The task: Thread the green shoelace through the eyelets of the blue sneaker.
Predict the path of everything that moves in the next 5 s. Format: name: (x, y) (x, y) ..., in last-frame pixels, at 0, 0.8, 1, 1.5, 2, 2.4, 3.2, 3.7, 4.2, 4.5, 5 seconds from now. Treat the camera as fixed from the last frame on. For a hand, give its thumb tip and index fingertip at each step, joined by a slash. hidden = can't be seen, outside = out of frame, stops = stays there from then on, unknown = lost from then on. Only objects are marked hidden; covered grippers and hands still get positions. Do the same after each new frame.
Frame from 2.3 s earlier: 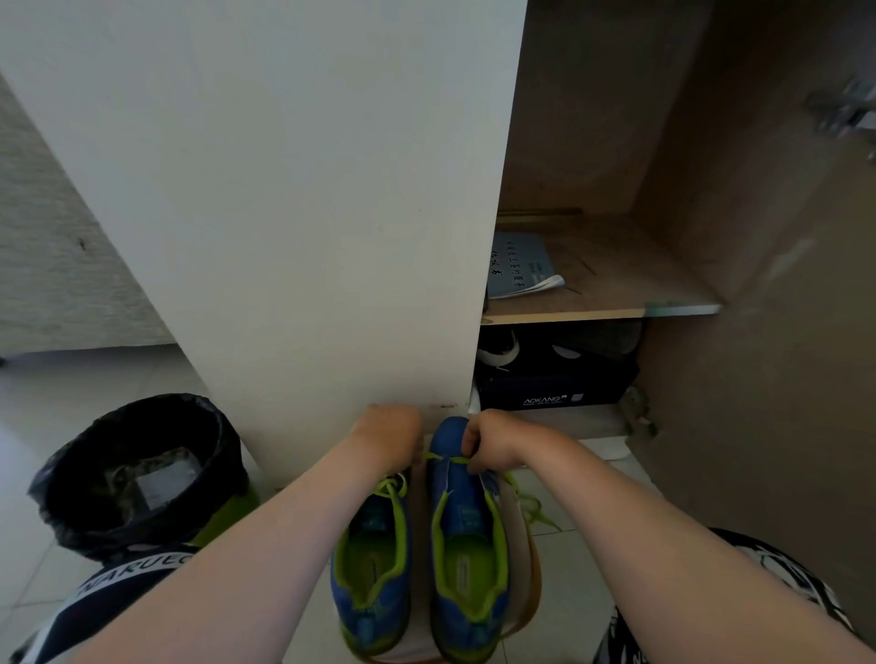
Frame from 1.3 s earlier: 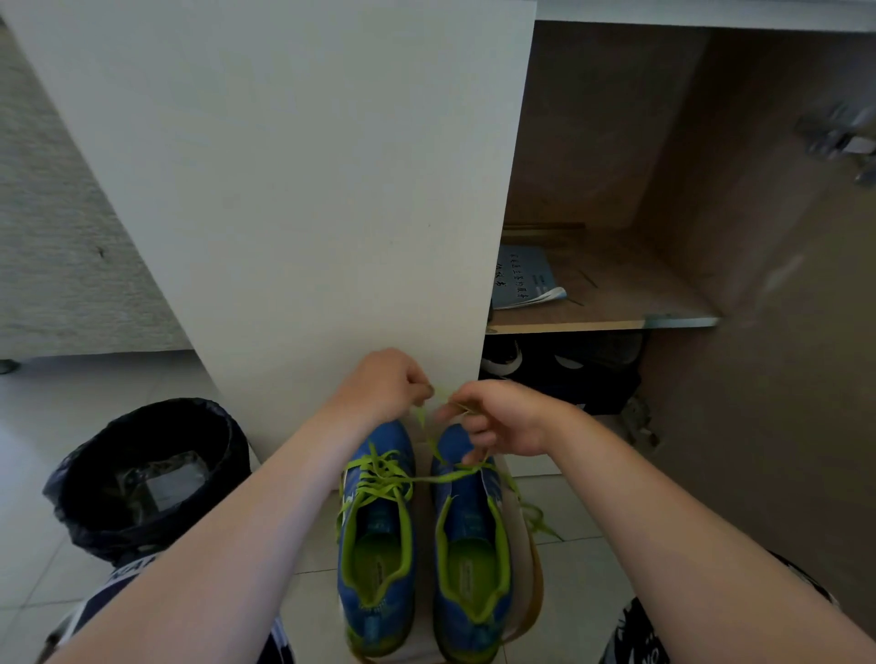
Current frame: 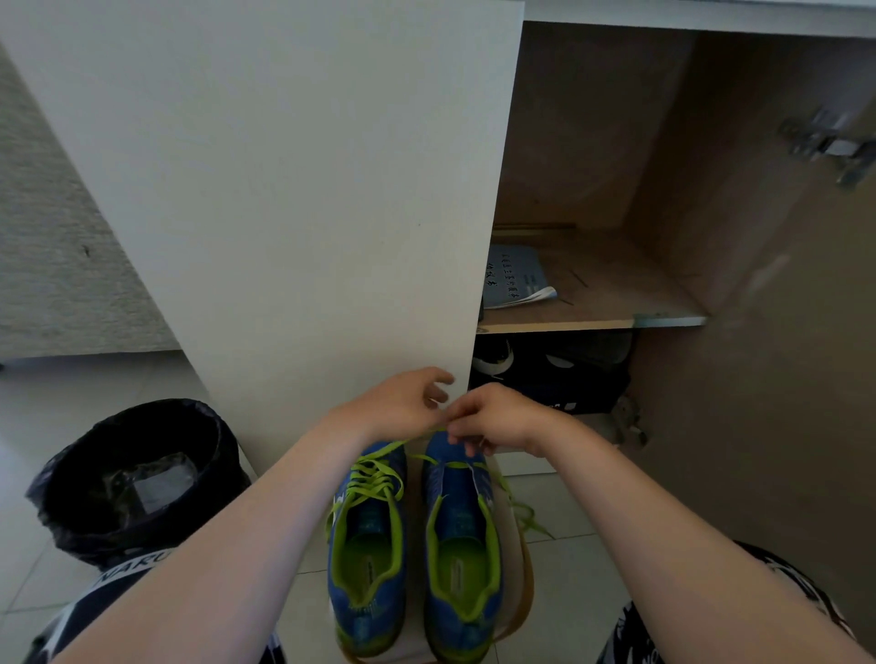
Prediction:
green shoelace: (438, 460) (453, 463) (456, 465) (475, 468) (526, 519) (528, 520) (487, 471) (492, 420) (492, 393) (489, 406) (477, 404)
left hand: (452, 414)/(453, 382) (449, 417)/(447, 429) (445, 441)/(438, 456) (463, 456)/(454, 467) (461, 470)/(468, 466) (468, 470)/(459, 477) (467, 476)/(462, 472) (493, 443)/(485, 463) (468, 389)/(477, 375) (494, 427)/(490, 435) (474, 353)/(489, 363)
right hand: (456, 430)/(442, 429) (464, 419)/(472, 423) (466, 473)/(494, 472) (494, 472)/(495, 480) (480, 466)/(487, 479) (486, 470)/(487, 483) (496, 470)/(491, 482) (505, 383)/(497, 399) (476, 413)/(475, 436) (498, 350)/(478, 364) (466, 417)/(465, 441)

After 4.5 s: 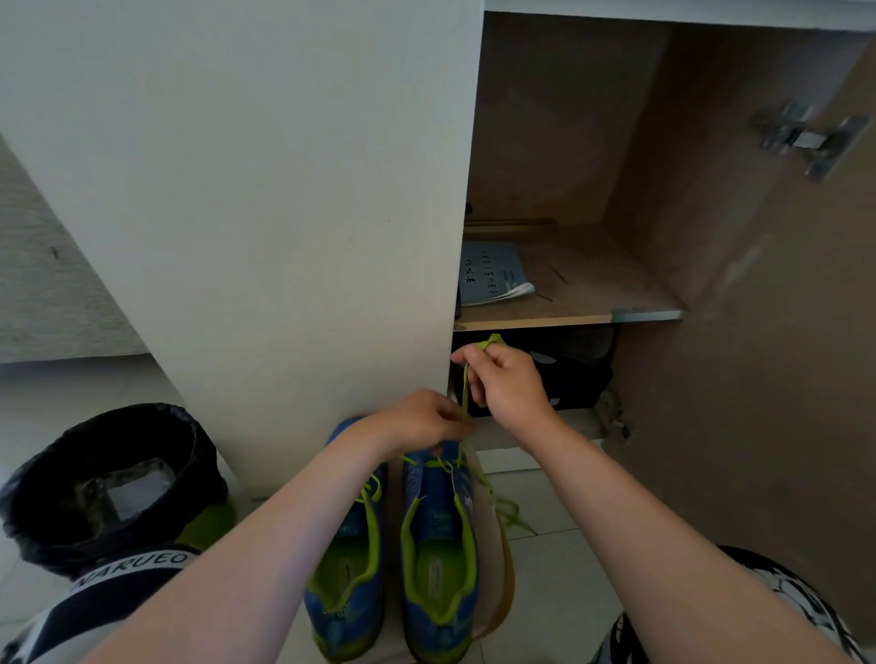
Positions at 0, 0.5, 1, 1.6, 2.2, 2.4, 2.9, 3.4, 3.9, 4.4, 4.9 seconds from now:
green shoelace: (465, 404) (454, 402) (470, 433) (493, 486) (475, 477) (456, 453) (456, 432) (418, 455) (441, 394) (451, 470) (453, 467)
left hand: (471, 425)/(468, 433) (449, 351)/(465, 361) (420, 470)/(446, 439) (427, 456)/(451, 434) (421, 454)/(447, 433) (437, 415)/(442, 413) (446, 386)/(453, 399) (393, 406)/(371, 421) (380, 387)/(382, 406) (420, 421)/(416, 442) (423, 414)/(411, 436)
right hand: (473, 348)/(454, 362) (443, 416)/(443, 440) (472, 368)/(458, 392) (506, 463)/(497, 447) (464, 454)/(483, 461) (455, 401)/(460, 420) (465, 365)/(456, 375) (480, 422)/(476, 397) (475, 383)/(461, 402) (434, 417)/(402, 428) (427, 405)/(432, 438)

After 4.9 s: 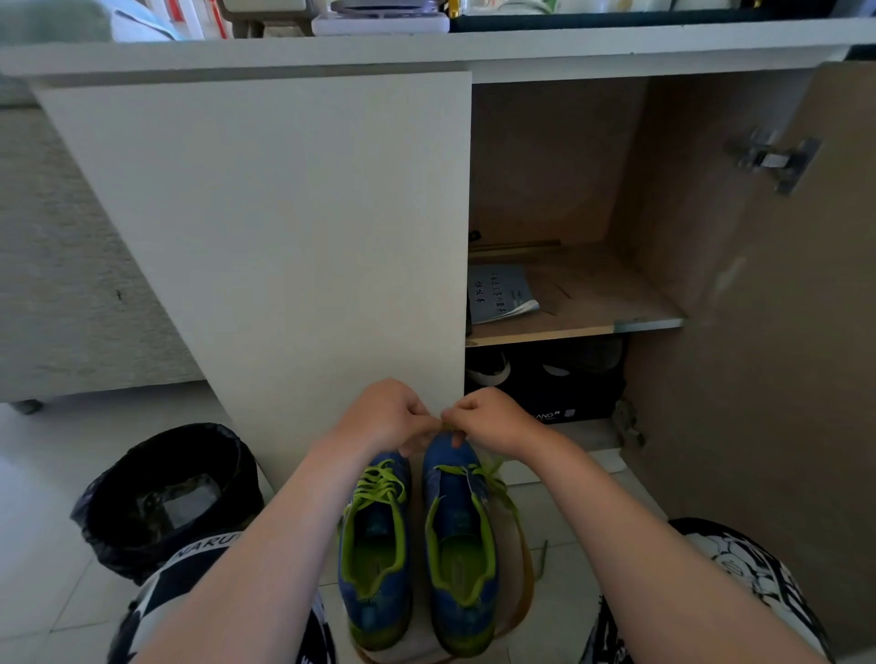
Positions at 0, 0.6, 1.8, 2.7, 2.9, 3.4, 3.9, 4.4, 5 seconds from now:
green shoelace: (468, 468) (461, 470) (435, 472) (425, 435) (417, 412) (418, 408) (414, 436) (416, 411) (419, 436)
left hand: (439, 421)/(429, 440) (438, 465)/(423, 476) (425, 473)/(421, 492) (414, 434)/(424, 438) (420, 420)/(427, 444) (398, 390)/(401, 390) (400, 392)/(413, 414) (399, 406)/(408, 411) (424, 394)/(428, 417)
right hand: (443, 413)/(449, 443) (453, 451)/(459, 465) (452, 477)/(452, 494) (416, 401)/(424, 417) (420, 388)/(413, 394) (414, 425)/(431, 440) (422, 408)/(422, 424) (405, 406)/(418, 424) (430, 398)/(438, 406)

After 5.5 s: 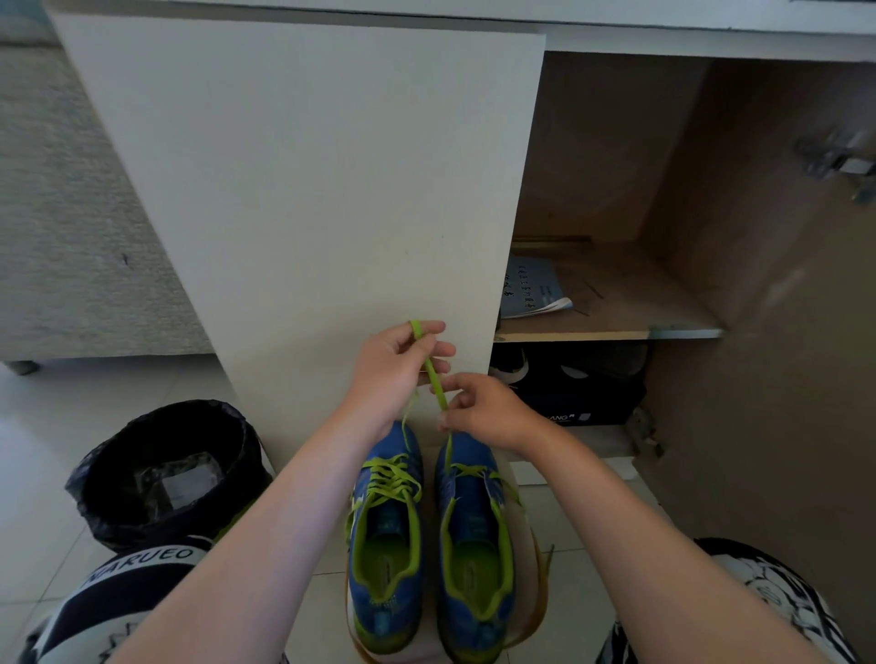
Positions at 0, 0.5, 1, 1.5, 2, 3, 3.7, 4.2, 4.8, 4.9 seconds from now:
green shoelace: (441, 400) (448, 454) (451, 466) (467, 467) (470, 469) (496, 477) (494, 482) (515, 435) (507, 414) (507, 423)
left hand: (429, 336)/(444, 329) (423, 369)/(426, 394) (387, 416)/(398, 387) (462, 412)/(469, 422) (472, 422)/(471, 431) (486, 471)/(483, 487) (490, 480)/(486, 487) (512, 456)/(509, 461) (498, 411)/(496, 407) (484, 434)/(489, 425)
right hand: (443, 420)/(431, 392) (446, 398)/(441, 411) (491, 433)/(469, 431) (483, 425)/(470, 426) (477, 414)/(478, 423) (508, 488)/(509, 494) (502, 488)/(504, 497) (536, 397)/(528, 412) (499, 425)/(499, 445) (509, 400)/(503, 418)

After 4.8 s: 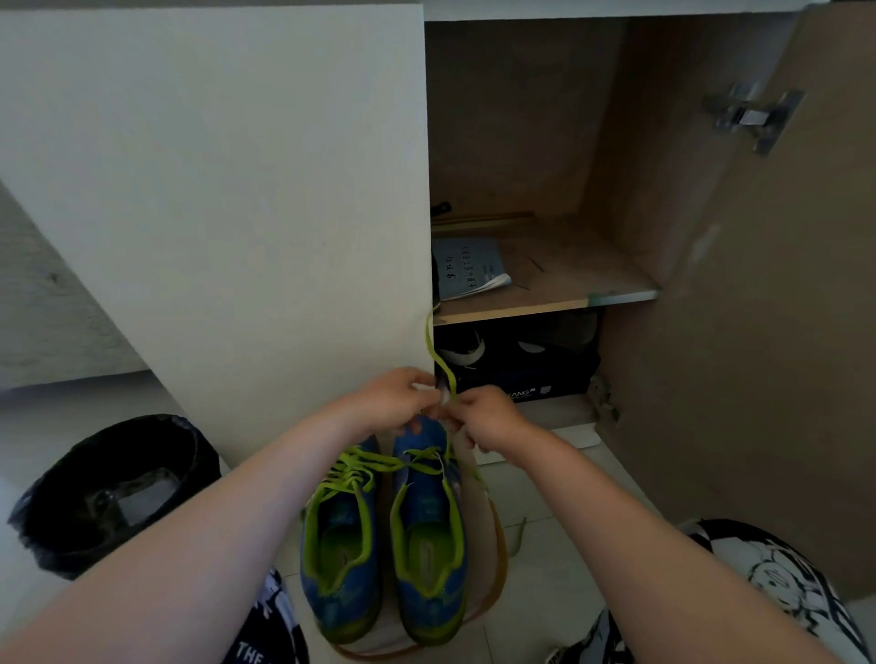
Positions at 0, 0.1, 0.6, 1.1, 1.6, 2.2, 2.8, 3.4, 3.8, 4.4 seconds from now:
green shoelace: (450, 394) (451, 404) (445, 423) (449, 420) (446, 415) (441, 441) (431, 412) (431, 426) (439, 494) (440, 460)
left hand: (440, 392)/(439, 389) (430, 417)/(436, 408) (444, 370)/(446, 395) (433, 372)/(443, 374) (453, 402)/(456, 417) (438, 373)/(449, 370) (423, 351)/(416, 352) (412, 398)/(405, 411) unknown
right hand: (444, 406)/(445, 426) (451, 380)/(445, 399) (463, 390)/(441, 391) (454, 354)/(441, 364) (453, 355)/(439, 358) (423, 393)/(422, 405) (420, 397)/(424, 403) (452, 443)/(448, 459) (461, 457)/(455, 461) (428, 378)/(416, 389)

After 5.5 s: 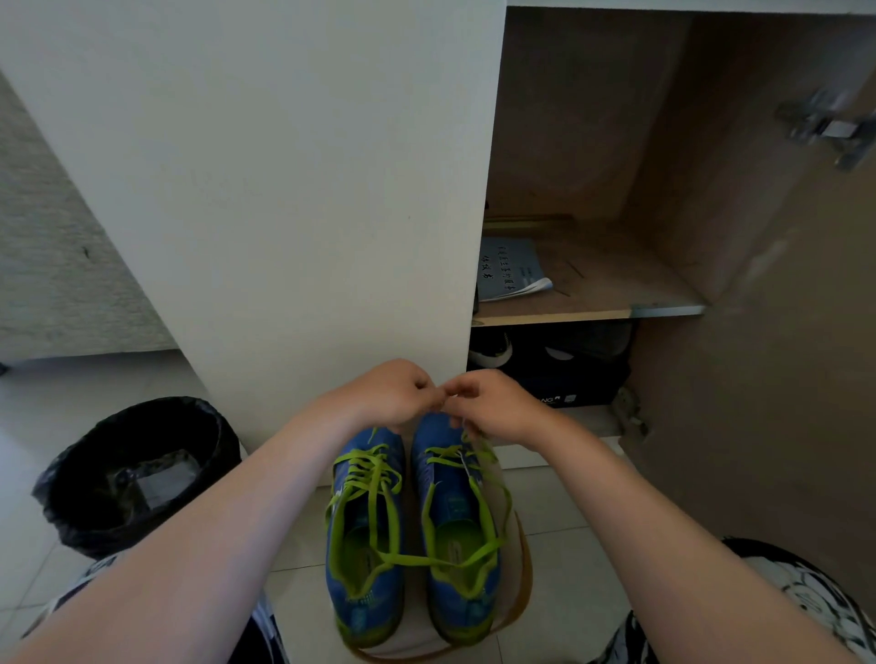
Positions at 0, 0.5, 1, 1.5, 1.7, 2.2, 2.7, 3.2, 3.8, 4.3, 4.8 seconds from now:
green shoelace: (467, 464) (468, 462) (468, 464) (481, 516) (481, 520) (483, 526) (432, 467) (425, 459) (427, 451) (408, 436) (425, 453)
left hand: (443, 389)/(431, 411) (445, 414)/(432, 434) (450, 401)/(439, 434) (425, 479)/(412, 472) (410, 473)/(407, 483) (419, 472)/(413, 479) (405, 462)/(404, 479) (384, 399)/(385, 411) (414, 416)/(412, 437) (367, 330)/(389, 337) (402, 406)/(407, 423)
right hand: (448, 402)/(434, 405) (450, 417)/(425, 400) (446, 424)/(444, 423) (456, 460)/(460, 470) (455, 464)/(464, 477) (444, 468)/(459, 482) (435, 464)/(447, 482) (416, 442)/(413, 441) (403, 363)/(400, 372) (400, 422)/(414, 435) (389, 365)/(389, 381)

